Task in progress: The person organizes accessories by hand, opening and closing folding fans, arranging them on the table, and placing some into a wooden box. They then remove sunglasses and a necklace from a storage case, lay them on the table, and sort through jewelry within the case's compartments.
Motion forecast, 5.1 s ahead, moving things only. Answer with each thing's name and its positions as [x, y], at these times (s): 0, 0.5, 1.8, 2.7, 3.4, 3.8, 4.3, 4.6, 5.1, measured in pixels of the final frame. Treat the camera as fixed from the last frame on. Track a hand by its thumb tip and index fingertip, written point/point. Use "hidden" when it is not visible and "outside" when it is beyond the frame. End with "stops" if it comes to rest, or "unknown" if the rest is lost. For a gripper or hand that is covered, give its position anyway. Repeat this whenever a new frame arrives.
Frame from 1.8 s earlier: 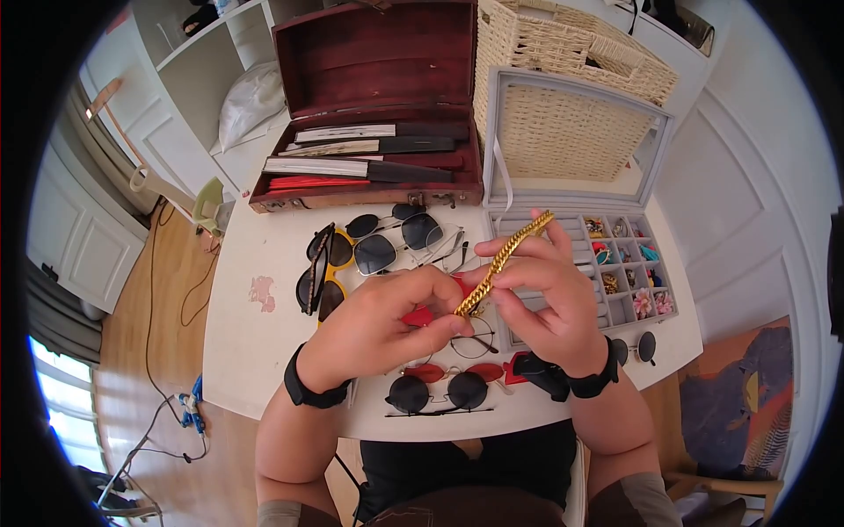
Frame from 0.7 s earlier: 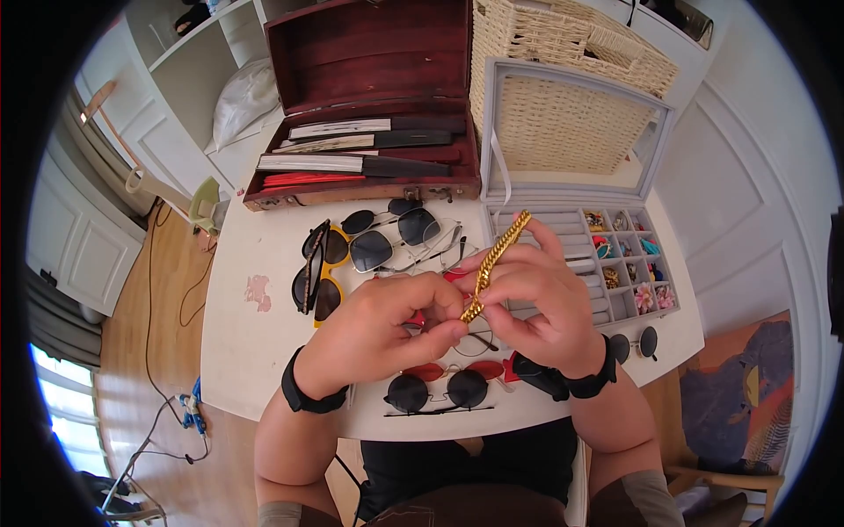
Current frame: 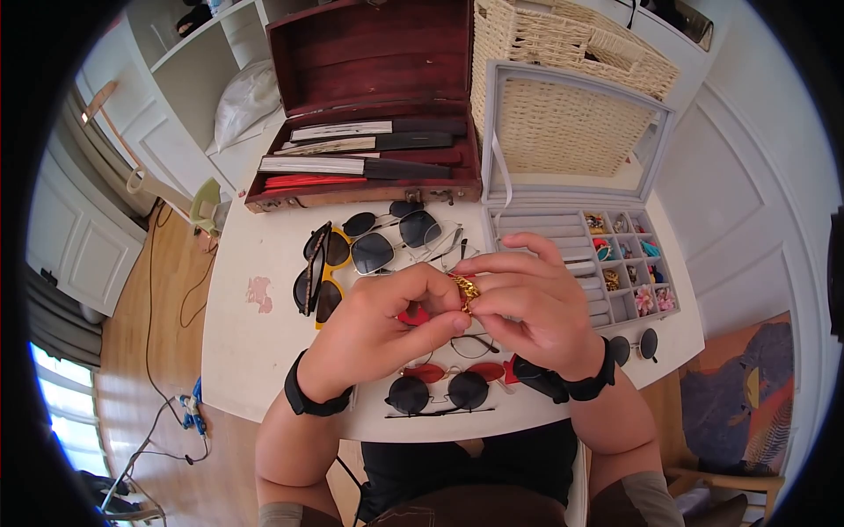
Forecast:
gold chain necklace: [467, 291] [467, 309] [446, 255] [482, 223] [480, 227] [481, 229] [418, 289] [407, 306] [467, 300]
left hand: [458, 323]/[450, 307] [456, 320]/[452, 302] [338, 228]/[340, 220] [329, 210]/[323, 195] [328, 211]/[320, 194] [318, 216]/[309, 199] [288, 263]/[272, 244] [326, 356]/[305, 334] [474, 322]/[472, 287]
right hand: [475, 311]/[479, 307] [470, 313]/[474, 298] [537, 259]/[534, 226] [634, 218]/[612, 180] [627, 227]/[612, 176] [623, 229]/[610, 177] [528, 275]/[505, 253] [498, 288]/[491, 270] [491, 291]/[494, 283]

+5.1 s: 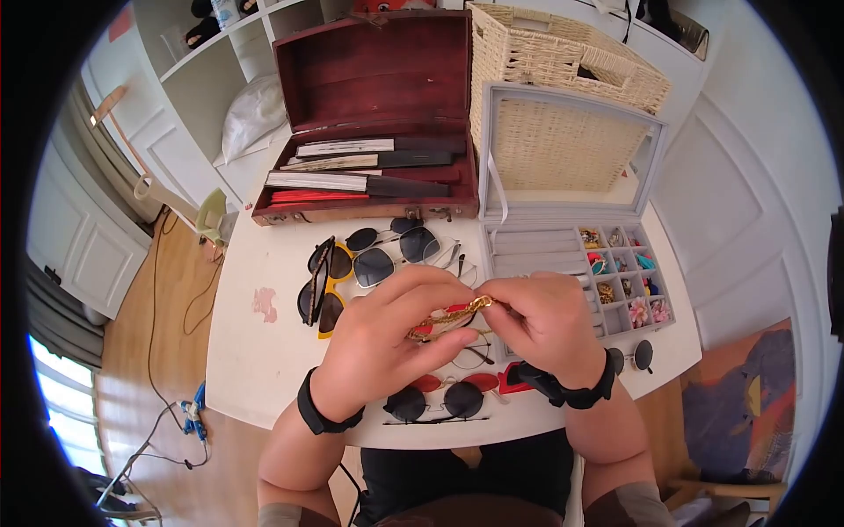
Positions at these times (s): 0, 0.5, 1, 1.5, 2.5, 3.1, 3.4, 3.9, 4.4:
gold chain necklace: [459, 312] [452, 321] [448, 323] [454, 314] [441, 316] [443, 323] [445, 324] [445, 325] [460, 288]
left hand: [466, 333]/[463, 300] [455, 328]/[449, 307] [451, 332]/[447, 309] [447, 328]/[437, 309] [450, 321]/[445, 306] [454, 329]/[454, 314] [455, 331]/[456, 316] [455, 331]/[455, 319] [415, 295]/[415, 266]
right hand: [482, 304]/[485, 296] [480, 314]/[476, 306] [476, 307]/[480, 299] [481, 313]/[482, 299] [483, 318]/[474, 304] [481, 315]/[482, 301] [482, 316]/[483, 304] [485, 314]/[485, 304] [540, 280]/[526, 268]

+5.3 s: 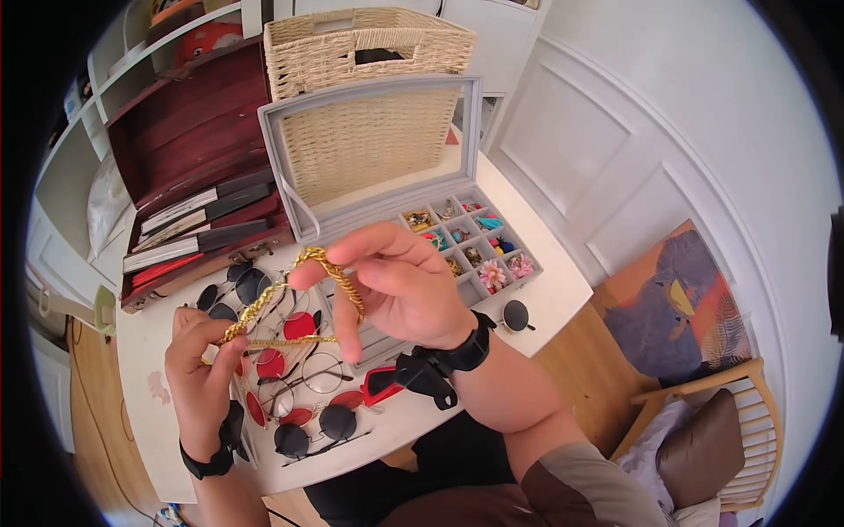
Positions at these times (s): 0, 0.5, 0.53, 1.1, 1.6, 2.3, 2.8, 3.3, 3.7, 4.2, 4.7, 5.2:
gold chain necklace: [287, 283] [284, 292] [285, 291] [304, 264] [321, 259] [305, 299] [279, 367] [285, 366] [289, 371] [281, 374] [269, 343] [275, 346]
left hand: [241, 344]/[233, 334] [233, 338]/[226, 331] [232, 338]/[226, 330] [232, 342]/[231, 348] [232, 337]/[236, 358] [207, 351]/[212, 340] [262, 371]/[256, 363] [280, 385]/[286, 384] [278, 389]/[287, 388] [275, 384]/[261, 357] [258, 359]/[251, 339] [267, 366]/[253, 360]
right hand: [367, 273]/[341, 254] [347, 312]/[305, 293] [346, 314]/[304, 291] [376, 250]/[369, 178] [387, 228]/[392, 172] [380, 222]/[378, 207] [297, 347]/[279, 339] [294, 360]/[277, 350] [292, 367]/[278, 359] [288, 370]/[271, 363] [294, 347]/[270, 319] [298, 345]/[276, 319]

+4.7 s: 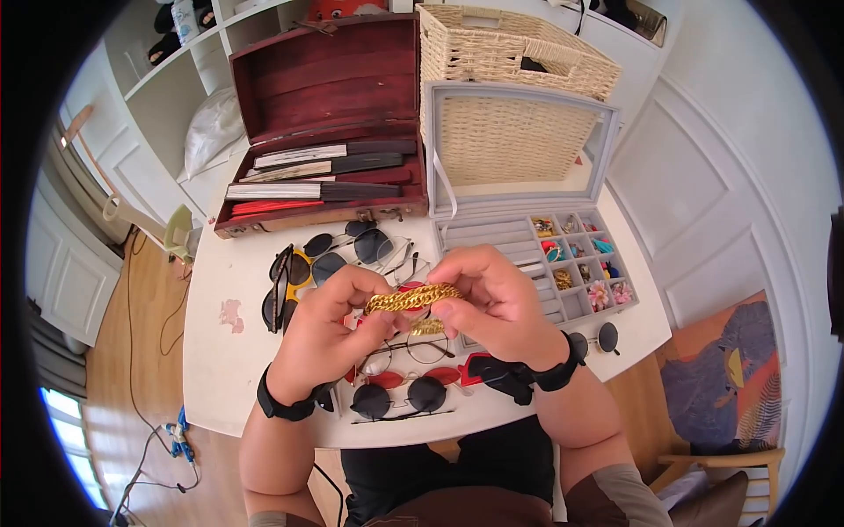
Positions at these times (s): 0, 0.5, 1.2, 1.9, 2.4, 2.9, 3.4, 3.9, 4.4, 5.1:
gold chain necklace: [413, 300] [416, 305] [434, 305] [420, 289] [411, 301] [405, 307] [404, 309] [402, 302] [401, 297] [412, 304]
left hand: [388, 314]/[386, 293] [395, 322]/[382, 313] [391, 328]/[396, 311] [408, 334]/[424, 271] [417, 352]/[409, 292] [402, 331]/[396, 303] [397, 331]/[392, 311] [396, 326]/[393, 304] stops
right hand: [444, 309]/[432, 278] [444, 309]/[432, 279] [462, 297]/[453, 258] [446, 307]/[440, 271] [428, 324]/[420, 295] [415, 326]/[405, 295] [415, 321]/[397, 285] [419, 316]/[397, 284] [417, 311]/[399, 268] [424, 318]/[417, 291]

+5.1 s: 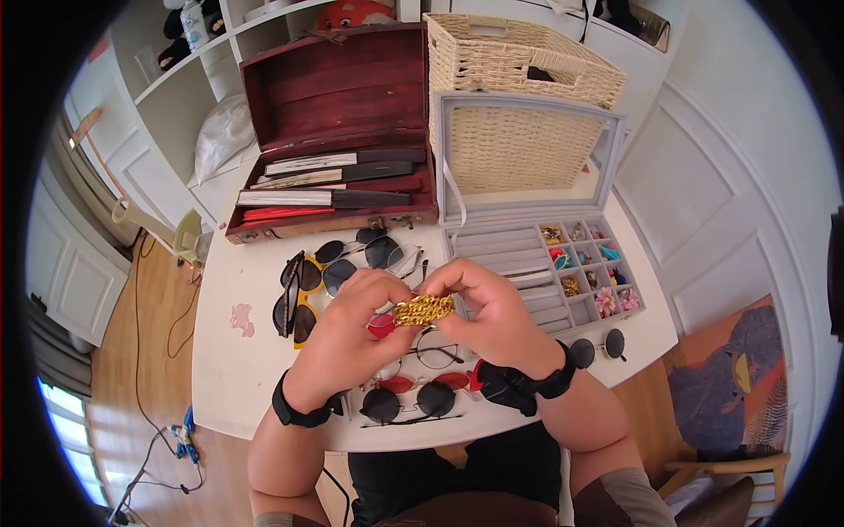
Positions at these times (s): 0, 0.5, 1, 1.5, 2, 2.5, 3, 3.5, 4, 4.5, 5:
gold chain necklace: [423, 310] [423, 311] [414, 304] [414, 308] [405, 306] [423, 305] [593, 291] [582, 310] stops
left hand: [411, 332]/[407, 307] [405, 331]/[406, 308] [400, 324]/[401, 296] [405, 331]/[406, 286] [393, 320]/[395, 296] [389, 311]/[391, 282] [344, 258]/[351, 249] [352, 258]/[359, 254] [357, 261]/[364, 259] stops
right hand: [434, 323]/[428, 297] [441, 323]/[431, 279] [439, 317]/[428, 259] [436, 321]/[424, 267] [422, 320]/[413, 281] [435, 309]/[424, 281] [590, 290]/[584, 272] [586, 309]/[584, 294] [586, 308]/[582, 297] [590, 310]/[591, 307] [588, 309]/[591, 309]

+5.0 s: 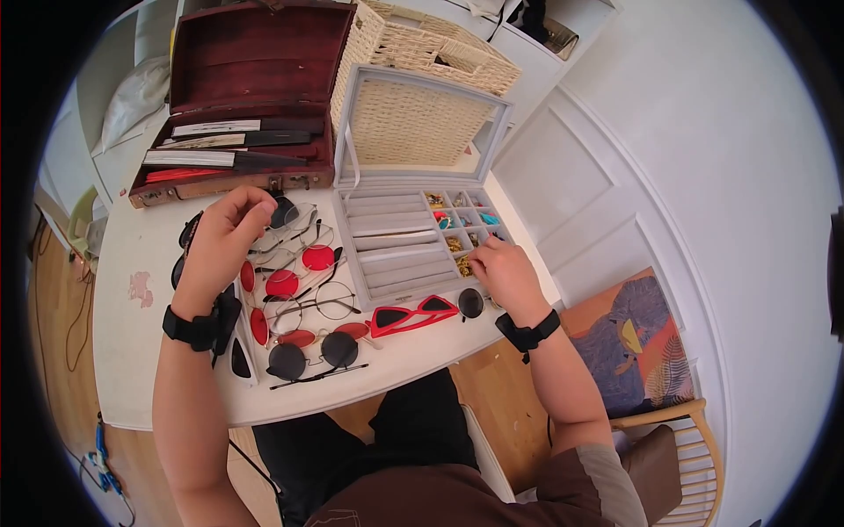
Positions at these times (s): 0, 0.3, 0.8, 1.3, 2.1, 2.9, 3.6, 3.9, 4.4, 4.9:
left hand: [267, 207]/[271, 210] [266, 207]/[271, 210] [267, 205]/[270, 210] [268, 206]/[271, 210] [260, 204]/[263, 208] [251, 200]/[252, 219] stops
right hand: [474, 262]/[476, 262] [472, 264]/[476, 266] [472, 264]/[478, 266] [472, 262]/[476, 263] [502, 251]/[498, 246] [489, 263]/[490, 259] [492, 258]/[493, 251] [512, 254]/[512, 241] [509, 260]/[502, 242] [504, 253]/[495, 240]

